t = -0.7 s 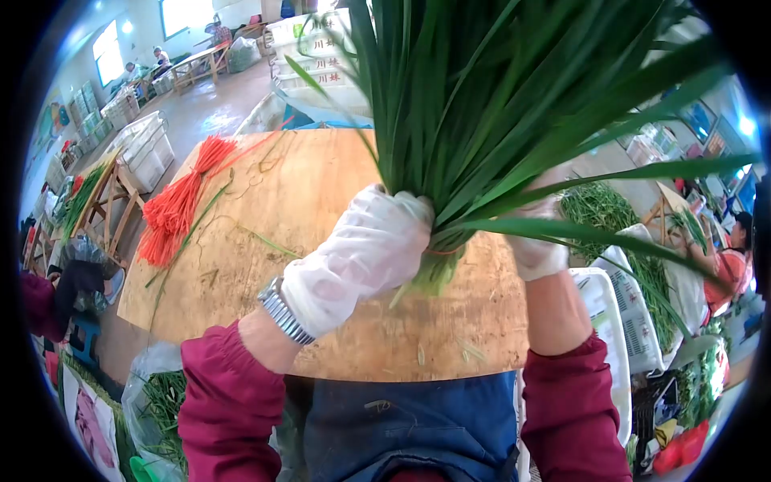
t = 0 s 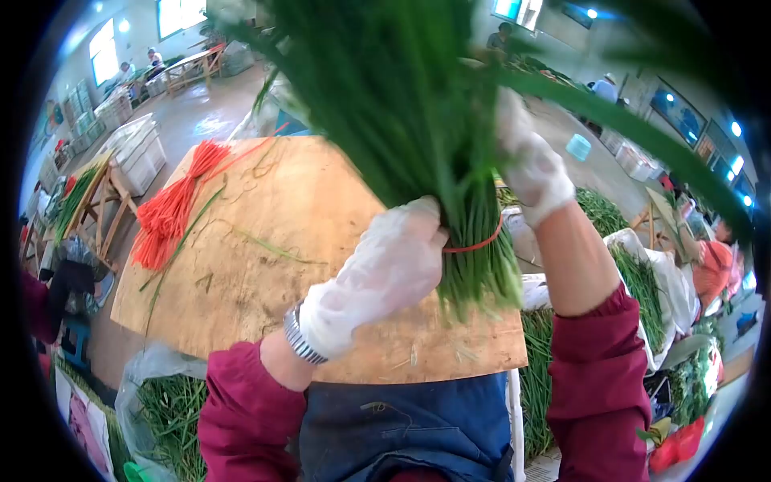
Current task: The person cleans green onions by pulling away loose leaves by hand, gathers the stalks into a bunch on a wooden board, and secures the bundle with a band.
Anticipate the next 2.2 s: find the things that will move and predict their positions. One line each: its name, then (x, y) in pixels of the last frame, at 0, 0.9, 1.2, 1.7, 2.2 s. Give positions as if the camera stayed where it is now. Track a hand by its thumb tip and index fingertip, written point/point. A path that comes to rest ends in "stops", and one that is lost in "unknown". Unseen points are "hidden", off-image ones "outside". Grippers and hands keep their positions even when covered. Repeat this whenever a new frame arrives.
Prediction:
bunch of green onions with red band: (428, 151) (397, 256) (400, 258) (395, 257) (392, 258)
left hand: (434, 250)/(435, 245) (416, 262)/(416, 270) (417, 262)/(416, 274) (415, 266)/(415, 276) (411, 269)/(413, 279)
right hand: (405, 81)/(396, 93) (501, 342)/(507, 333) (446, 392)/(450, 373) (490, 315)/(495, 301) (486, 301)/(492, 293)

